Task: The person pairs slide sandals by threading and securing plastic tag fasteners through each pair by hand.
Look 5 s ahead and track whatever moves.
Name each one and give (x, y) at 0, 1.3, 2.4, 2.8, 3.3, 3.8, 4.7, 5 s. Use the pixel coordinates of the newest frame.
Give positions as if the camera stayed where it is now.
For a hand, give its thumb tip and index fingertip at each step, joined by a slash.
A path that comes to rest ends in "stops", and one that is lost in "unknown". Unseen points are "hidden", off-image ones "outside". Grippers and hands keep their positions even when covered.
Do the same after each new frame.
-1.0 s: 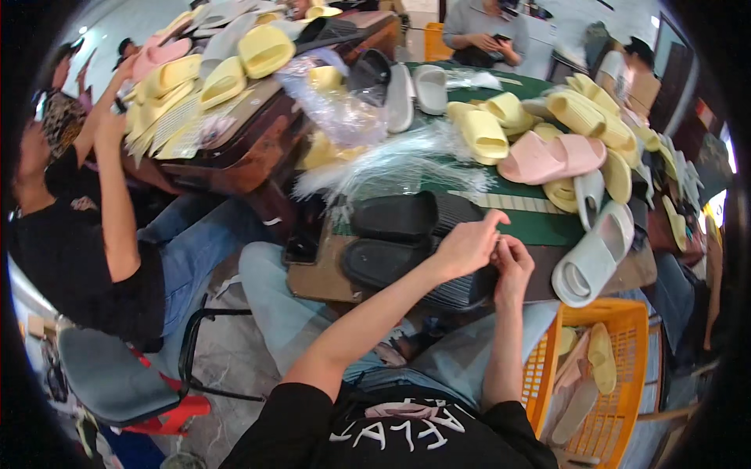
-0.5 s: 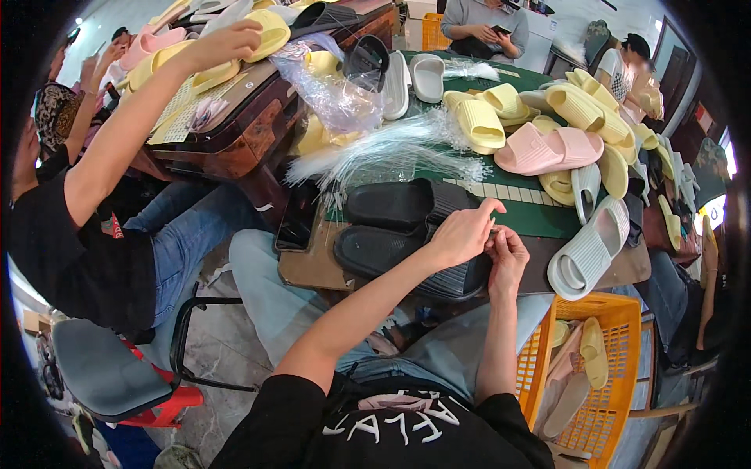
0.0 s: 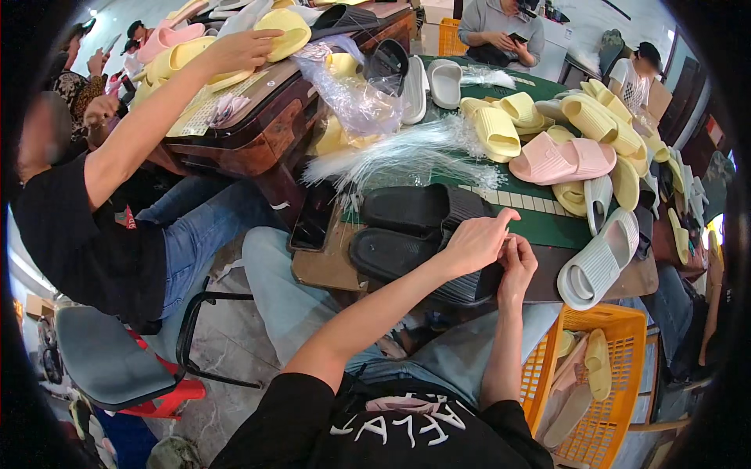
pair of black slide sandals: (427, 240) (427, 240) (443, 240) (404, 63) (253, 49) stops
left hand: (506, 232)/(511, 214) (507, 232)/(509, 226) (445, 236)/(451, 227) (416, 61)/(422, 45) (368, 52)/(378, 9) (394, 297)/(405, 284) (384, 287)/(394, 280) (385, 286)/(395, 280)
right hand: (513, 237)/(503, 236) (509, 239)/(508, 244) (534, 242)/(517, 240) (536, 244)/(523, 245) (524, 242)/(512, 246) (407, 339)/(402, 332) (483, 251)/(424, 227) (501, 232)/(443, 197)

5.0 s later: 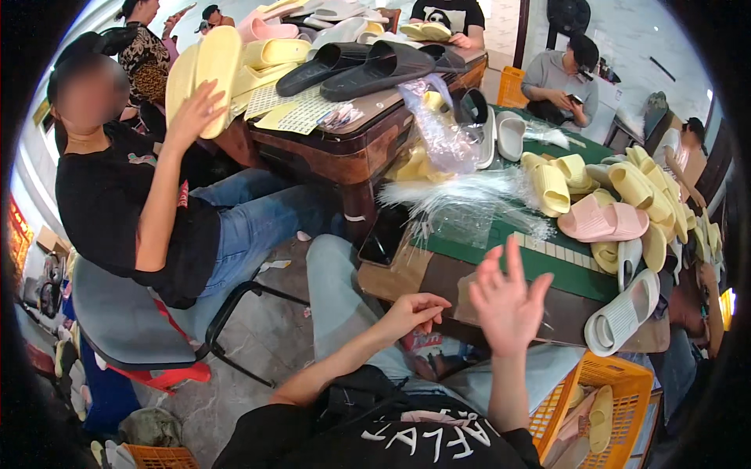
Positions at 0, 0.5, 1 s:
left hand: (438, 309)/(447, 305) (433, 308)/(442, 305) (421, 310)/(430, 307)
right hand: (552, 272)/(512, 236) (549, 257)/(509, 226) (535, 294)/(514, 292)

